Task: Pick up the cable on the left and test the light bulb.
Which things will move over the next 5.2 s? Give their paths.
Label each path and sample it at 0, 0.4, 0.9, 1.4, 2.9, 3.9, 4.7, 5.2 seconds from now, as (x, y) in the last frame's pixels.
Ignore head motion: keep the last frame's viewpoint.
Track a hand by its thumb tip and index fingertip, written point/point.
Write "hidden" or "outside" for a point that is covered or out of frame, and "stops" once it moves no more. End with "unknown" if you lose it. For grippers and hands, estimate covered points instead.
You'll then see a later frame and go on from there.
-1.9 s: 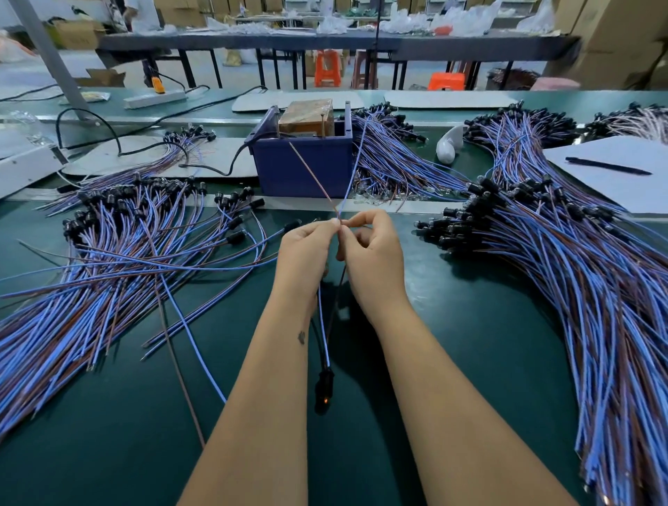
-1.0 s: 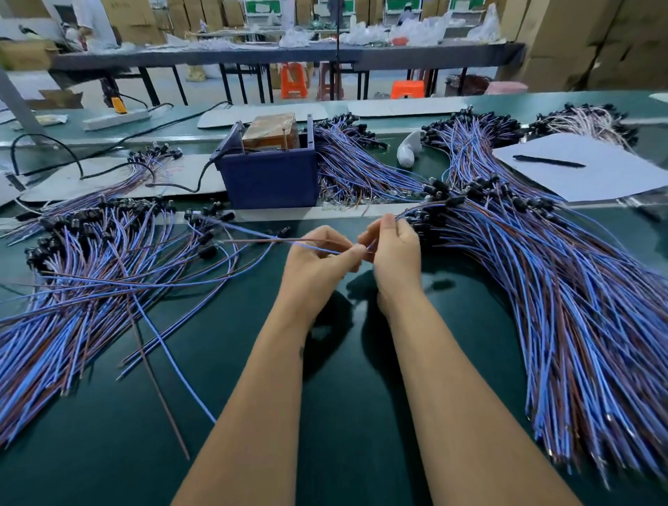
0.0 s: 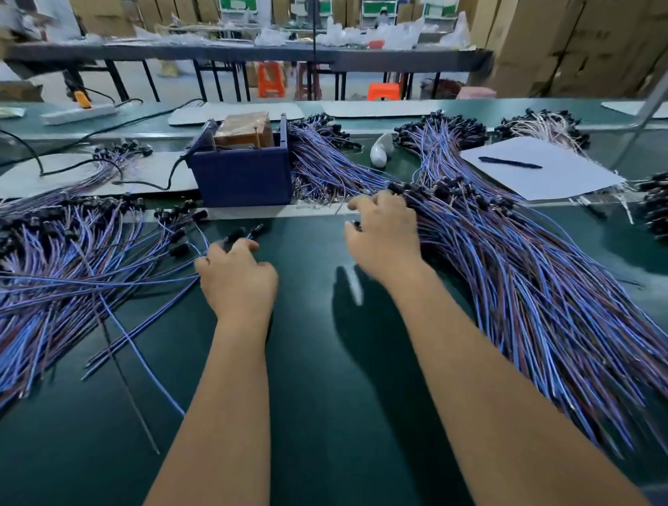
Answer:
blue and brown cable with bulb: (130, 283) (159, 282) (256, 210) (263, 214) (302, 227) (304, 226) stops
left hand: (252, 264)/(252, 244) (245, 264)/(245, 236) (245, 231)/(243, 227) (285, 231)/(290, 219) (262, 222)/(277, 222) (235, 220)/(254, 213) (211, 220)/(223, 210) (210, 222)/(222, 211)
right hand: (351, 218)/(356, 203) (287, 259)/(276, 226) (293, 238)/(286, 241) (296, 224)/(294, 244) (314, 224)/(301, 215) (316, 230)/(306, 219) stops

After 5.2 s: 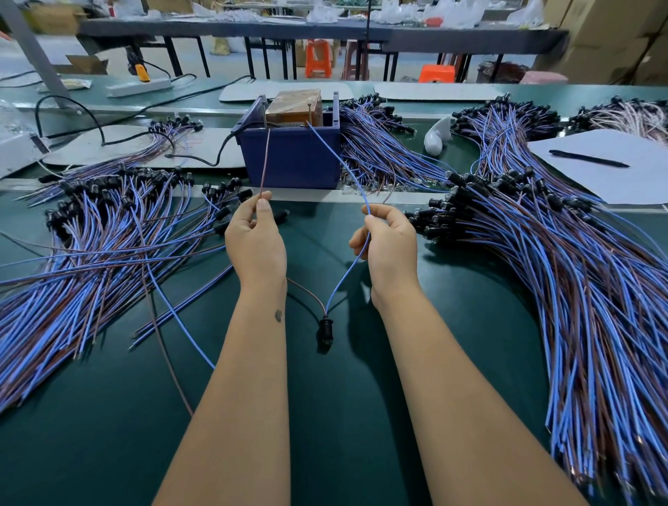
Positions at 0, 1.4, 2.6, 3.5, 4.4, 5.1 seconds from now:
blue and brown cable with bulb: (368, 214) (333, 223) (335, 219) hidden hidden hidden
blue and brown cable with bulb: hidden hidden hidden (168, 255) (154, 273) (288, 212)
left hand: (259, 203)/(272, 192) (320, 201)/(331, 198) (295, 210)/(298, 210) (421, 266)/(429, 253) (262, 245)/(254, 222) (342, 209)/(369, 249)
right hand: (369, 221)/(361, 210) (338, 216)/(323, 216) (386, 194)/(367, 209) (428, 202)/(442, 173) (326, 237)/(317, 234) (368, 206)/(335, 218)

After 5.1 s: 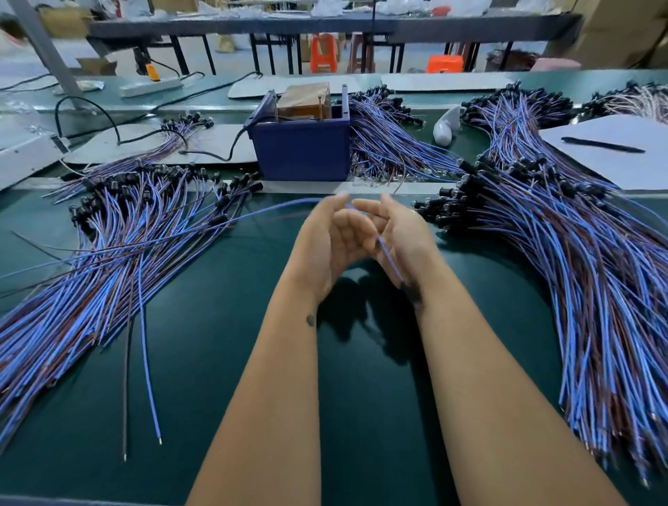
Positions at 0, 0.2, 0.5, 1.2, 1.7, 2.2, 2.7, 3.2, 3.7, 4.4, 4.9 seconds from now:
blue and brown cable with bulb: (303, 201) (331, 219) (371, 215) (318, 235) (292, 236) (283, 226) (281, 225) (279, 223) (283, 224) (260, 219) (261, 219)
left hand: (355, 198)/(382, 236) (380, 232)/(385, 264) (354, 220)/(368, 230) (309, 205)/(326, 205) (283, 220)/(293, 202) (276, 216)/(293, 208) (272, 215)/(281, 195) (271, 213)/(287, 198) (276, 212)/(283, 194) (255, 218)/(262, 198) (256, 216)/(262, 197)
right hand: (379, 196)/(347, 208) (365, 206)/(358, 211) (365, 210)/(370, 193) (364, 208)/(362, 211) (370, 206)/(363, 206) (373, 205)/(367, 205) (377, 204)/(371, 203) (376, 205)/(370, 203) stops

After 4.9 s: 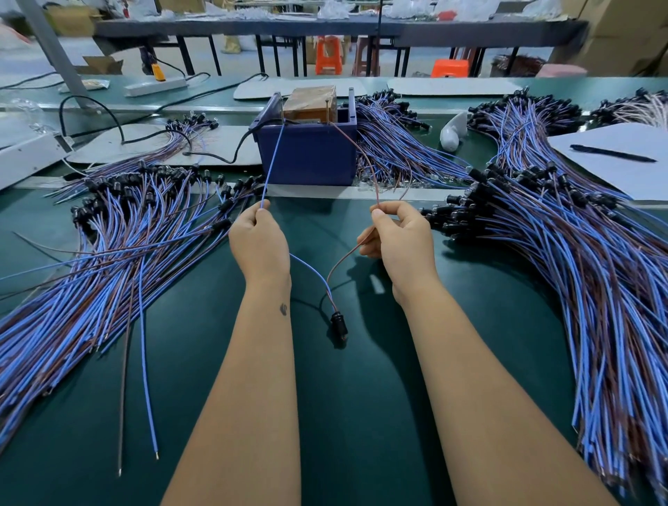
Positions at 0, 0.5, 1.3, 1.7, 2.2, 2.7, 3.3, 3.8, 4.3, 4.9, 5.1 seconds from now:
blue and brown cable with bulb: (265, 224) (262, 223) (261, 221) (261, 222) (262, 223) (338, 240) (400, 231) (472, 299) hidden hidden hidden
blue and brown cable with bulb: hidden hidden hidden hidden hidden hidden hidden hidden hidden (107, 253) (136, 255)
left hand: (260, 221)/(266, 201) (257, 222)/(263, 201) (255, 218)/(265, 199) (256, 219)/(266, 200) (257, 219)/(267, 199) (340, 206)/(352, 208) (389, 242)/(392, 246) (436, 284)/(465, 280) (451, 288)/(475, 289) (254, 241)/(232, 223) (249, 240)/(236, 215)
right hand: (379, 212)/(373, 212) (383, 211)/(378, 212) (371, 218)/(362, 216) (369, 222)/(357, 220) (370, 221)/(357, 220) (348, 216)/(336, 220) (439, 190)/(410, 207) (465, 198)/(448, 213) (562, 190)/(565, 174) (356, 245)/(333, 227) (355, 240)/(331, 234)

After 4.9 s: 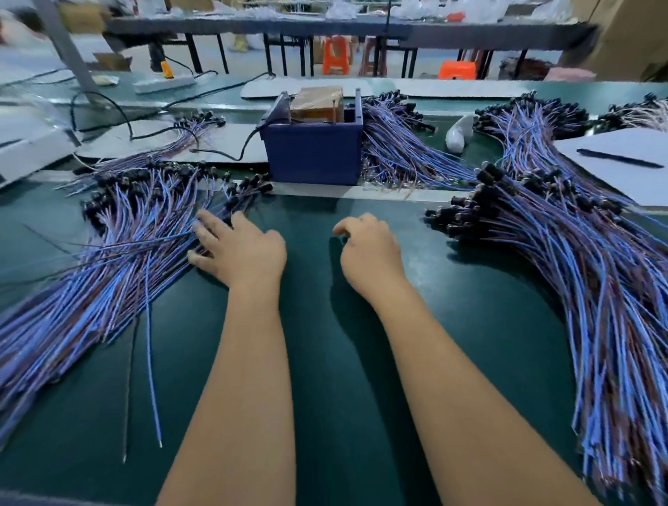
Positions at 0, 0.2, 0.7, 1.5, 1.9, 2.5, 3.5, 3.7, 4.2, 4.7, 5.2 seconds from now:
blue and brown cable with bulb: (115, 246) (143, 249) (223, 212) (354, 218) (347, 230) (343, 232) (312, 232) (303, 229) (287, 227) stops
left hand: (258, 238)/(237, 219) (254, 237)/(241, 212) (330, 203)/(342, 187) (327, 201)/(346, 209) (347, 215)/(360, 217) (336, 212)/(351, 216) (304, 213)/(324, 209) (298, 213)/(316, 206) (282, 217)/(300, 205) (278, 214)/(298, 202) (285, 210)/(303, 201)
right hand: (359, 244)/(337, 226) (358, 239)/(334, 233) (363, 205)/(341, 214) (355, 220)/(353, 213) (347, 227)/(339, 227) (351, 219)/(339, 227) (358, 210)/(352, 203) (362, 210)/(355, 203) (376, 213)/(370, 206) (375, 212)/(368, 207) (381, 209)/(374, 201)

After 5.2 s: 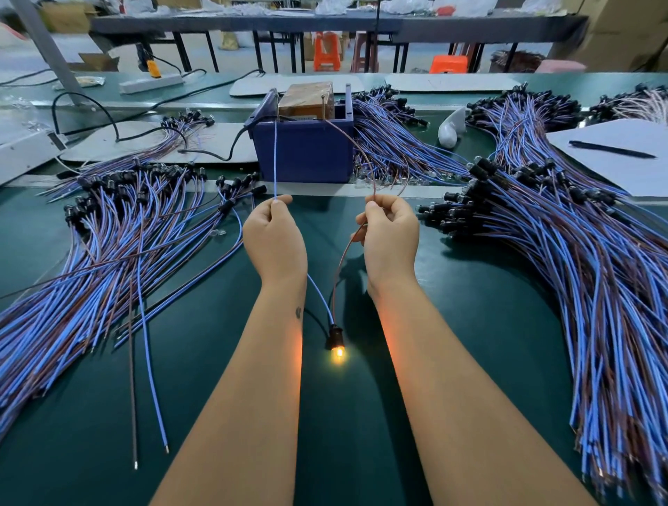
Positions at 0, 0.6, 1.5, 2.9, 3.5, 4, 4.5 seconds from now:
blue and brown cable with bulb: (280, 224) (288, 226) (299, 230) (417, 240) hidden hidden hidden
left hand: (275, 210)/(295, 200) (283, 209)/(303, 202) (295, 209)/(315, 204) (405, 260)/(413, 258) (417, 254)/(439, 249) (263, 237)/(257, 214) (264, 231)/(254, 230)
right hand: (374, 207)/(366, 199) (368, 208)/(361, 203) (362, 212)/(353, 207) (444, 190)/(428, 196) (514, 201)/(541, 168) (351, 232)/(346, 228) (355, 232)/(346, 233)

